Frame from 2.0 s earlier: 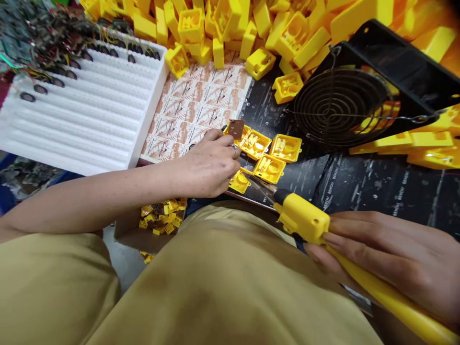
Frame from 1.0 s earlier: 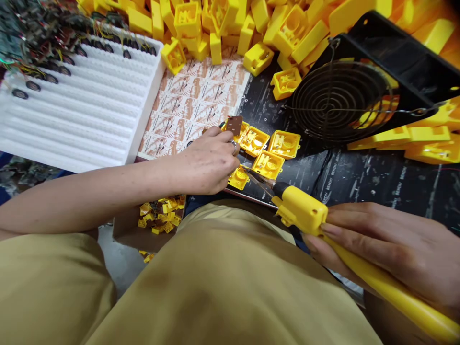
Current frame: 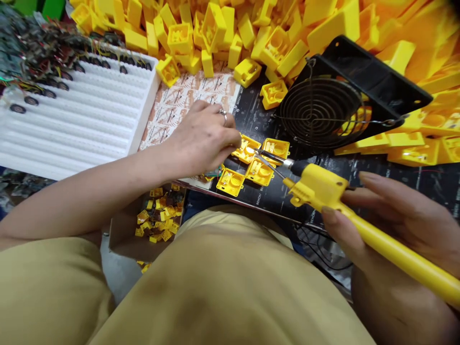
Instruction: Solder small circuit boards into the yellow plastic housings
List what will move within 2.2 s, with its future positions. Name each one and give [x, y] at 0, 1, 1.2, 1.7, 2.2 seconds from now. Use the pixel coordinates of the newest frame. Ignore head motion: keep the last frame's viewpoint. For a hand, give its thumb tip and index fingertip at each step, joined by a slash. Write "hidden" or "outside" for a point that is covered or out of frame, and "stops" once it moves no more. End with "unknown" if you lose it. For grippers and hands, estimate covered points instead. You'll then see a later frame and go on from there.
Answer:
yellow soldering iron: [332, 199] [334, 174] [305, 156] [267, 125] hidden
left hand: [233, 146]/[230, 151] [234, 139]/[228, 139] [231, 141]/[227, 143] [232, 144]/[225, 151] [231, 148]/[226, 153]
right hand: [321, 205]/[365, 170] [303, 205]/[348, 153] [269, 175]/[272, 163] [245, 157]/[246, 138] unknown

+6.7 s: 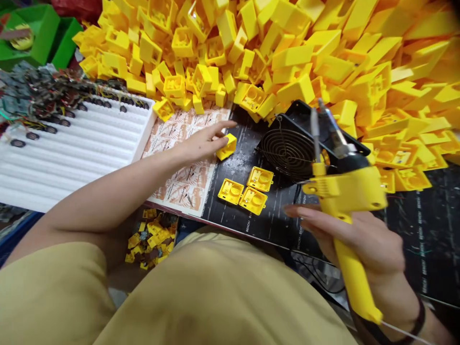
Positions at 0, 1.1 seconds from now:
yellow soldering iron: [346, 206] [347, 229]
left hand: [226, 136]/[234, 124] [406, 313]/[371, 272]
right hand: [299, 219]/[286, 208] [297, 238]/[349, 215]

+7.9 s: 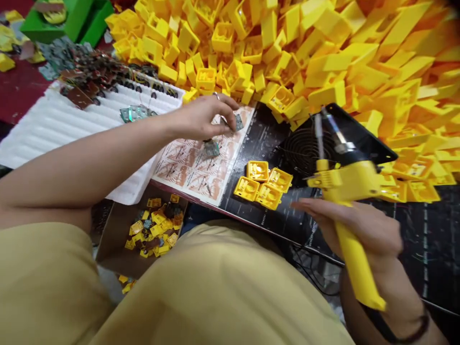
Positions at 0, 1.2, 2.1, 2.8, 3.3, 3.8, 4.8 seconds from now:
yellow soldering iron: hidden [275, 190] hidden hidden [306, 242] [303, 230] hidden
yellow plastic housing: [247, 189] [246, 200] [248, 196] stops
green circuit board with wires: hidden [224, 195] hidden [221, 206] [227, 209] hidden hidden
left hand: [232, 131]/[232, 133] [228, 196]/[226, 189] [224, 184]/[221, 187] [230, 194]/[229, 197] [236, 191]/[232, 195] [240, 180]/[236, 184] [249, 178]/[245, 176]

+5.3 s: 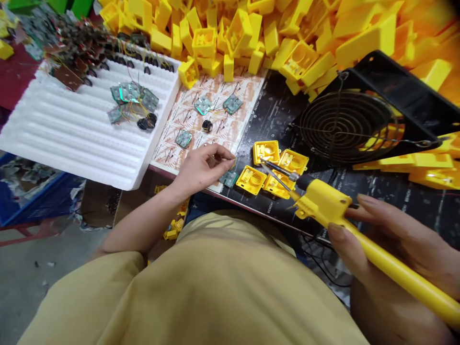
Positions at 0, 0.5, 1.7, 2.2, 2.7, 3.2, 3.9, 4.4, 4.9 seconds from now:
yellow soldering iron: [332, 211] [317, 231] hidden [285, 132] [289, 141] [294, 140] [311, 173] [326, 201] [346, 205]
green circuit board with wires: [232, 103] [232, 103] [232, 103] [232, 109] [229, 137] hidden hidden hidden hidden
left hand: [231, 164]/[229, 163] [238, 178]/[234, 181] [238, 180]/[234, 181] [230, 105]/[233, 95] [223, 143]/[227, 132] [229, 145]/[229, 140] [247, 158]/[245, 161] stops
right hand: [329, 224]/[366, 196] [316, 242]/[319, 232] unknown

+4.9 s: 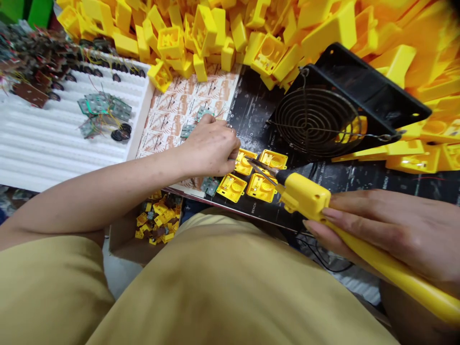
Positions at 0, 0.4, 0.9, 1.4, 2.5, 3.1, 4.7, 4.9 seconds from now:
yellow soldering iron: [315, 205] [291, 204] [327, 198] [354, 177] [304, 196] [299, 166] hidden [309, 195]
left hand: [229, 159]/[225, 162] [229, 160]/[225, 162] [230, 159]/[226, 162] [229, 153]/[228, 157] [231, 156]/[229, 158] [238, 172]/[245, 147] [233, 150]/[231, 154] [235, 149]/[231, 152]
right hand: [304, 218]/[312, 221] [290, 221]/[299, 220] [318, 213]/[322, 206] [374, 180]/[388, 156] [310, 206]/[309, 209] [264, 210]/[270, 186] unknown

